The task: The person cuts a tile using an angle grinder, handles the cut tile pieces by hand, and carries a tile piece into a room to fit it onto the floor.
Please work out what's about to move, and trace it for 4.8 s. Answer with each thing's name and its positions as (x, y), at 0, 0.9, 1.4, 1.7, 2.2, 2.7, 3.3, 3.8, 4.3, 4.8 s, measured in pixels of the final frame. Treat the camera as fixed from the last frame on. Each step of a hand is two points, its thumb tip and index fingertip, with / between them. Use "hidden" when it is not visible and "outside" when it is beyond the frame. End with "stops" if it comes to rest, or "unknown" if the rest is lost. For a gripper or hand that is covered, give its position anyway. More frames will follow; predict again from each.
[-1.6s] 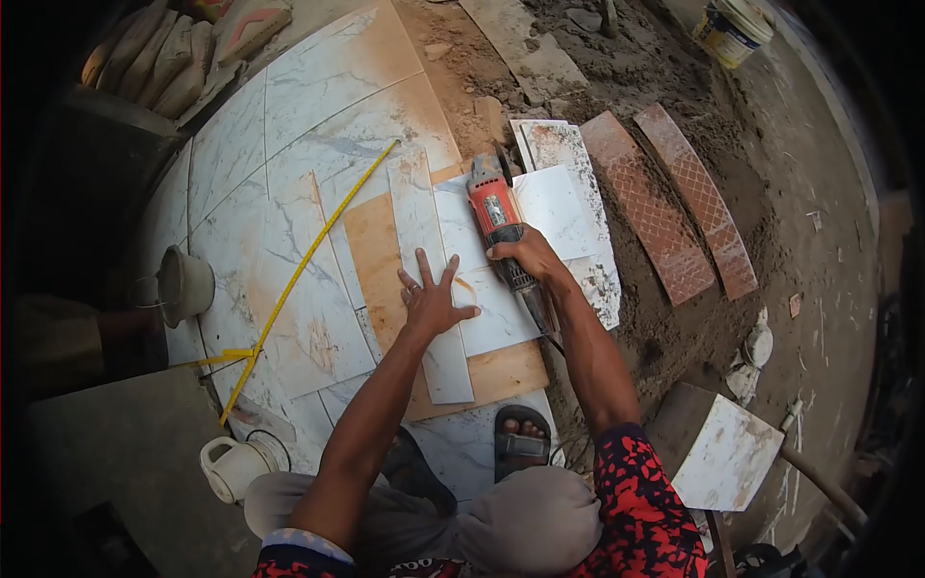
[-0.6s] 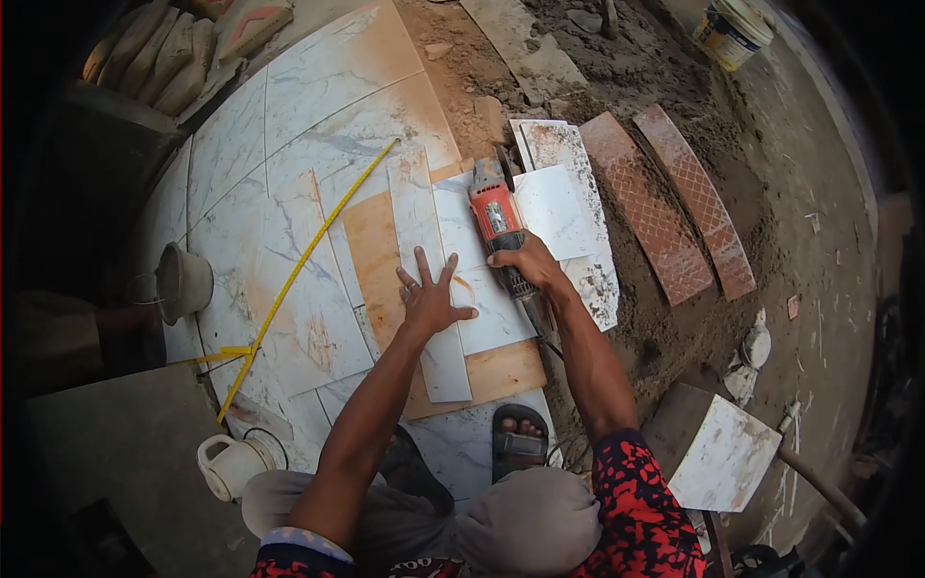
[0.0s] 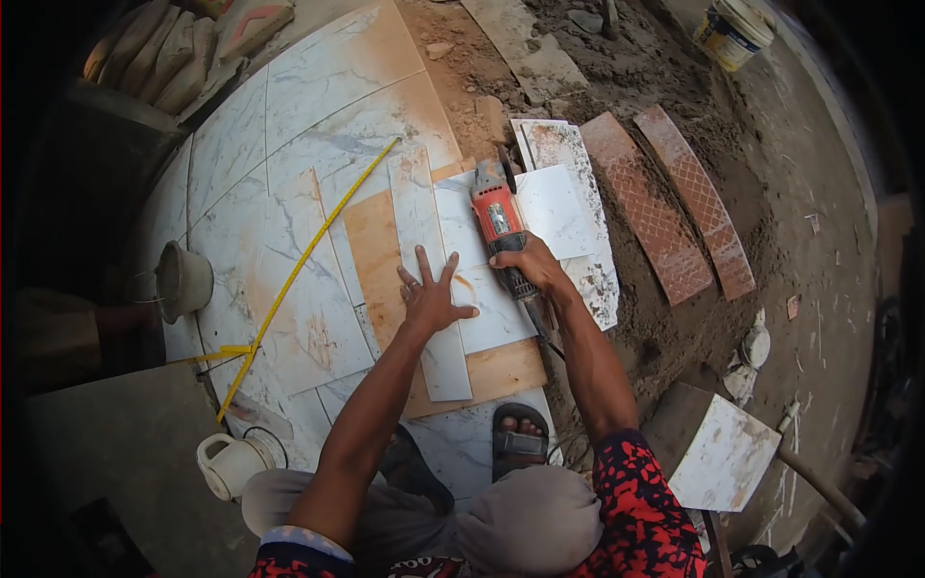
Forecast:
red angle grinder: (500, 225) (501, 229) (502, 234) (501, 232) (501, 234) (503, 237) (503, 241) (504, 245) (507, 250) (507, 254)
right hand: (497, 263)/(503, 248) (498, 267)/(504, 256) (499, 272)/(506, 257) (498, 270)/(504, 257) (499, 272)/(505, 259) (499, 277)/(507, 263) (499, 280)/(511, 252) (500, 285)/(508, 257) (502, 290)/(513, 258) (503, 295)/(512, 271)

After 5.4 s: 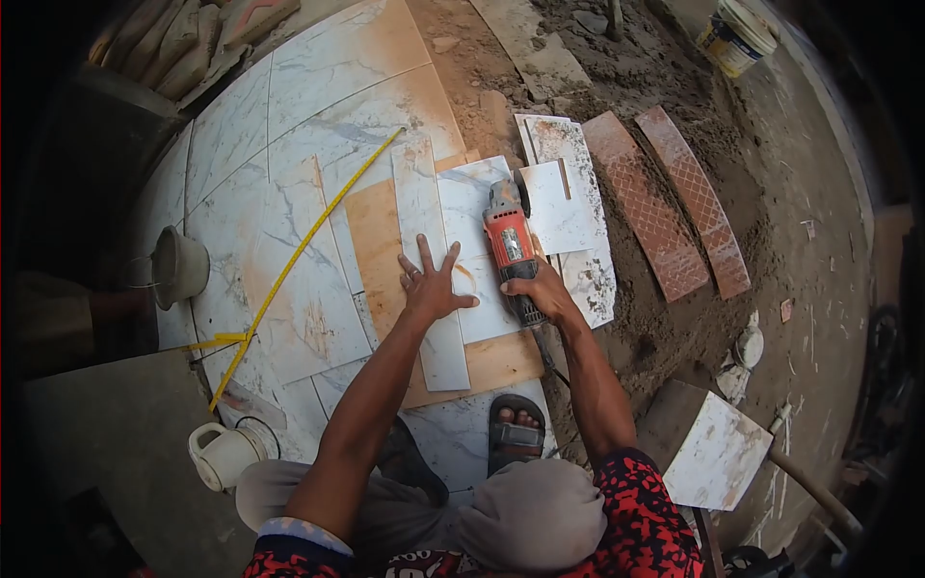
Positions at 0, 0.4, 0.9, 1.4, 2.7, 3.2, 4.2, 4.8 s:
red angle grinder: (512, 249) (512, 249) (512, 252) (513, 256) (517, 267) (517, 270) (518, 276) (519, 277)
right hand: (507, 288)/(513, 269) (507, 289)/(514, 269) (508, 293)/(514, 269) (508, 297)/(513, 273) (511, 309)/(517, 284) (512, 310)/(520, 292) (515, 315)/(522, 297) (514, 320)/(521, 297)

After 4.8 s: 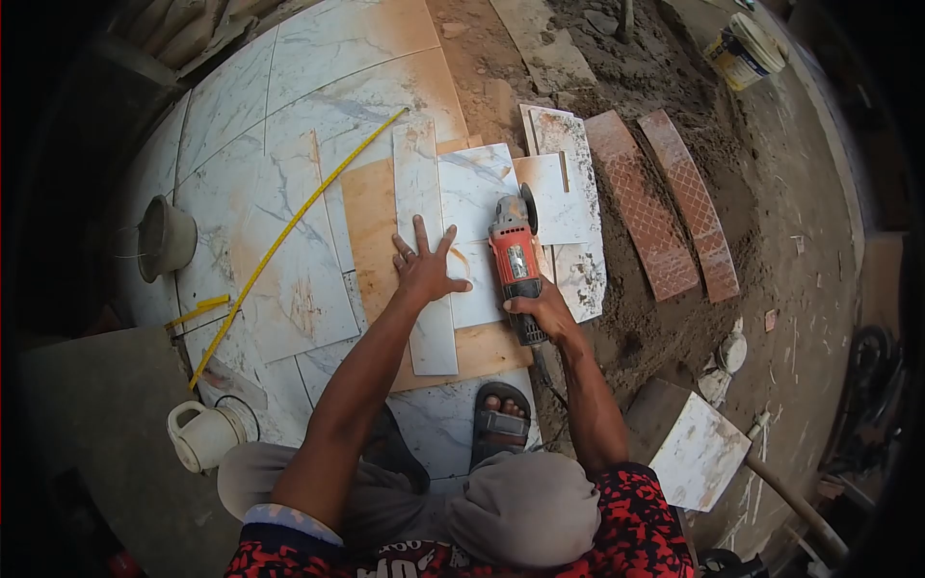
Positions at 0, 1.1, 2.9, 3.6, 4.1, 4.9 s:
red angle grinder: (516, 264) (517, 271) (518, 281) (521, 287) stops
right hand: (509, 306)/(516, 285) (510, 312)/(517, 291) (511, 322)/(518, 302) (514, 330)/(521, 312) stops

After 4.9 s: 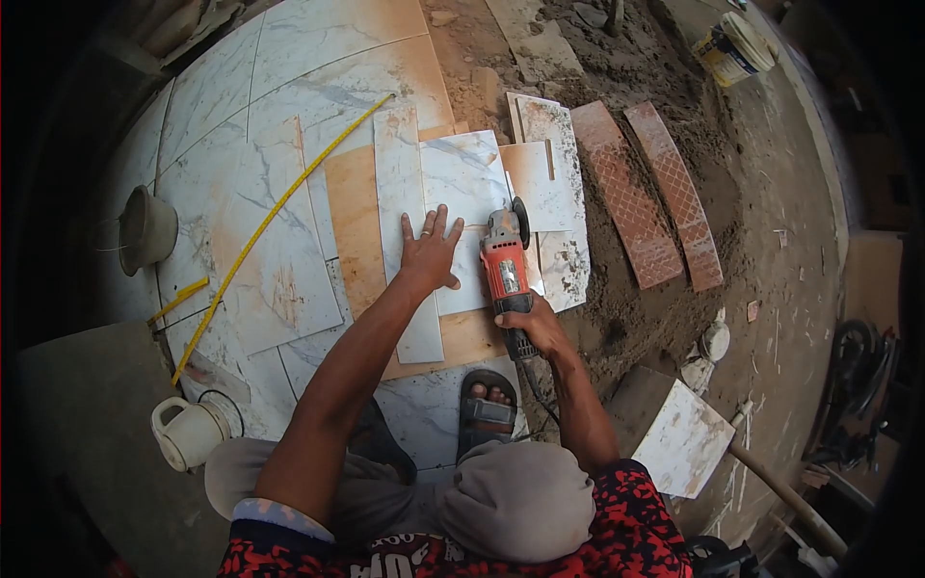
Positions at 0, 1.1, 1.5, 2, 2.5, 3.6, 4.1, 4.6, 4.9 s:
red angle grinder: (507, 279) (510, 289) (508, 289) (510, 291) (511, 294) (511, 301) (512, 305) (512, 309) (513, 312)
right hand: (501, 321)/(506, 304) (504, 334)/(509, 311) (503, 334)/(507, 310) (504, 336)/(508, 309) (504, 341)/(508, 310) (505, 349)/(510, 317) (505, 352)/(509, 325) stops

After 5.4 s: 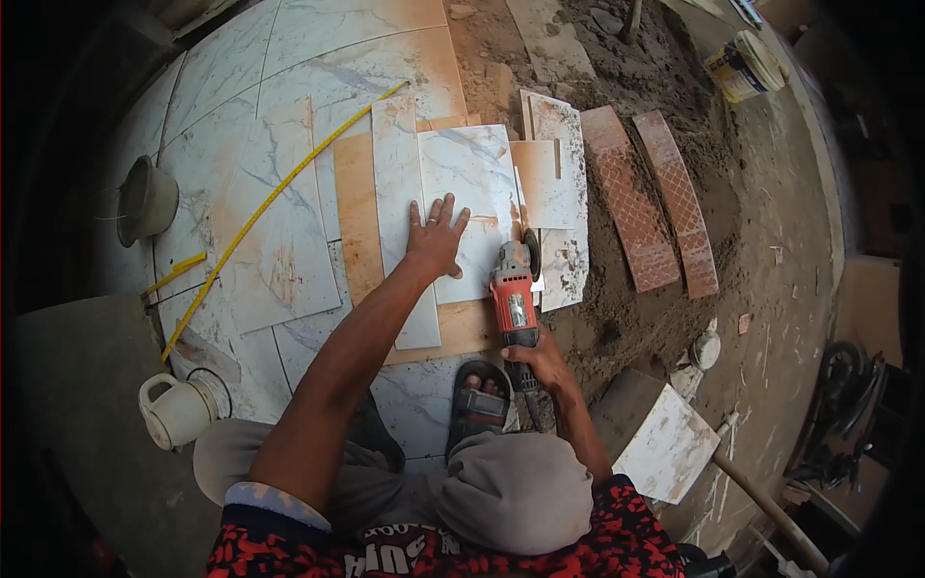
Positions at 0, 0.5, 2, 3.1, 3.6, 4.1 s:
right hand: (506, 354)/(512, 326) (506, 356)/(513, 329) (508, 364)/(515, 337) stops

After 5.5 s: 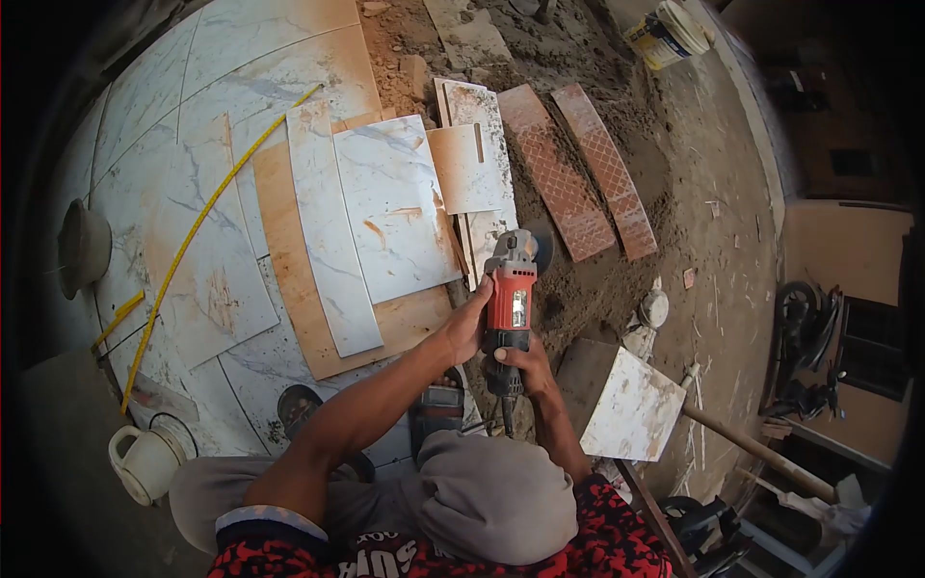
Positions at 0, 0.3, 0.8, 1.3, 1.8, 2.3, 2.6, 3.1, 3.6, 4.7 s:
red angle grinder: (510, 306) (559, 320) (630, 412) (627, 422) (628, 422) (625, 425) (626, 423) (627, 446) hidden hidden
wide white marble-patterned tile: (396, 207) (396, 207) (396, 207) (396, 207) (396, 207) (396, 207) (396, 207) (396, 207) (397, 203) (349, 300)
left hand: (485, 276)/(515, 284) (510, 299)/(529, 312) (445, 258)/(440, 246) (329, 290)/(331, 272) (325, 293)/(323, 273) (323, 312)/(323, 287) (321, 320)/(321, 296) (323, 322)/(324, 293) (324, 335)/(326, 295) (291, 295)/(320, 301)
right hand: (499, 355)/(496, 333) (510, 365)/(515, 337) (602, 423)/(621, 435) (604, 424)/(613, 438) (599, 428)/(618, 440) (599, 429)/(625, 430) (600, 430)/(625, 428) (447, 266)/(469, 244) (434, 246)/(444, 247) (406, 342)/(411, 349)

